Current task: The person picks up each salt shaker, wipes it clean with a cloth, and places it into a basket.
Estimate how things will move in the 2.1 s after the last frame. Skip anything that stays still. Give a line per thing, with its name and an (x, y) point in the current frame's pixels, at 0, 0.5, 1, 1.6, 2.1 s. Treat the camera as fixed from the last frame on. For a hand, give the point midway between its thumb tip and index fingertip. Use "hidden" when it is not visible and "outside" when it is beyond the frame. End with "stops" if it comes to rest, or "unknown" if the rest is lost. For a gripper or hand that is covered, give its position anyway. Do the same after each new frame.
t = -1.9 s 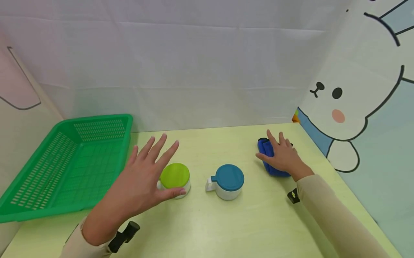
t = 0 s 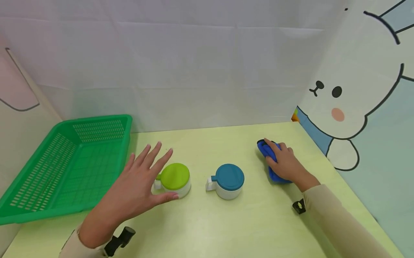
blue cloth with black trim: (274, 161) (276, 154) (283, 150) (287, 147) (285, 146)
left hand: (174, 173) (168, 169) (164, 169) (159, 171) (162, 187)
right hand: (265, 148) (271, 138) (280, 130) (284, 127) (283, 127)

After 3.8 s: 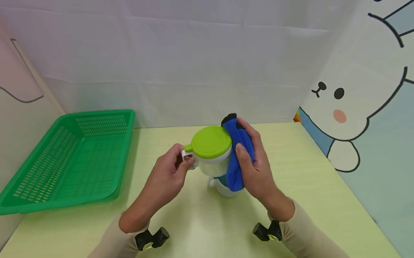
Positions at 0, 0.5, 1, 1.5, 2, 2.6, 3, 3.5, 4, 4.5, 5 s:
salt shaker with green lid: (212, 150) (211, 151) (213, 152) (213, 149) (215, 147) (215, 144) (216, 145) (218, 143) (217, 142) (212, 140) (209, 138)
blue cloth with black trim: (237, 152) (237, 153) (239, 154) (239, 153) (240, 152) (237, 151) (240, 151) (241, 150) (242, 149) (234, 147) (226, 155)
left hand: (190, 161) (190, 161) (192, 162) (193, 160) (198, 160) (198, 155) (199, 156) (201, 156) (201, 155) (202, 152) (198, 149)
right hand: (237, 135) (236, 139) (237, 136) (239, 137) (239, 139) (233, 140) (236, 138) (238, 137) (234, 142) (222, 156) (217, 164)

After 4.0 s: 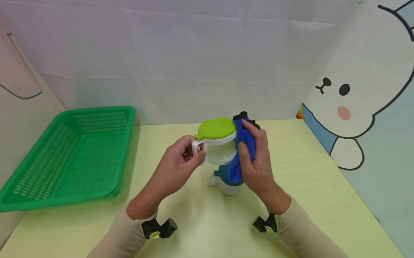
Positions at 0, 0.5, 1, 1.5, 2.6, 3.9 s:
salt shaker with green lid: (217, 140) (213, 138) (209, 135) (206, 135) (215, 142) (218, 139)
blue cloth with black trim: (243, 148) (235, 145) (227, 153) (224, 158) hidden (243, 144)
right hand: (235, 140) (222, 155) (217, 162) (216, 167) unknown

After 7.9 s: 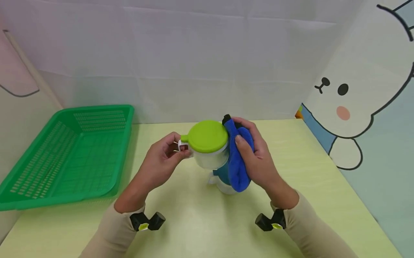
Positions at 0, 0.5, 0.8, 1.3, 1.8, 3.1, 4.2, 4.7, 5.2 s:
salt shaker with green lid: (209, 144) (209, 143) (208, 141) (210, 143) (208, 144) (216, 164) (219, 180) (214, 164) (221, 182)
blue cloth with black trim: (238, 153) (233, 156) (235, 152) (234, 154) (233, 163) (242, 170) (245, 171) (245, 164) (247, 168)
left hand: (188, 152) (186, 149) (185, 149) (186, 151) (184, 152) (190, 165) (194, 174) (190, 166) (196, 173)
right hand: (233, 130) (232, 132) (232, 129) (232, 131) (229, 134) (228, 142) (225, 152) (230, 142) (223, 151)

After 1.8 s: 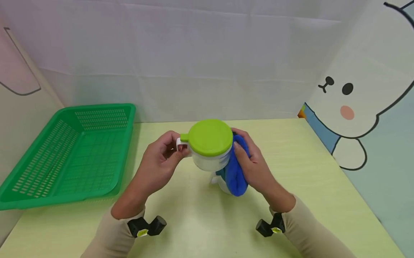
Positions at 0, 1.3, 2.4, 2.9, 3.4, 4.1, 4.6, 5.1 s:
salt shaker with green lid: (211, 144) (220, 164) (222, 181) (217, 164) (225, 182) (225, 191) stops
blue cloth with black trim: (237, 163) (246, 170) (249, 172) (248, 164) (250, 169) (249, 170) (247, 167) (246, 171)
left hand: (187, 152) (193, 166) (196, 174) (193, 167) (199, 174) (200, 179) stops
right hand: (232, 134) (231, 142) (228, 152) (233, 142) (227, 151) (222, 158) stops

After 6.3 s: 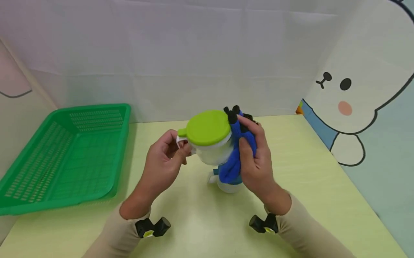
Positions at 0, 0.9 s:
salt shaker with green lid: (210, 137) (220, 145)
left hand: (186, 148) (198, 154)
right hand: (237, 129) (236, 116)

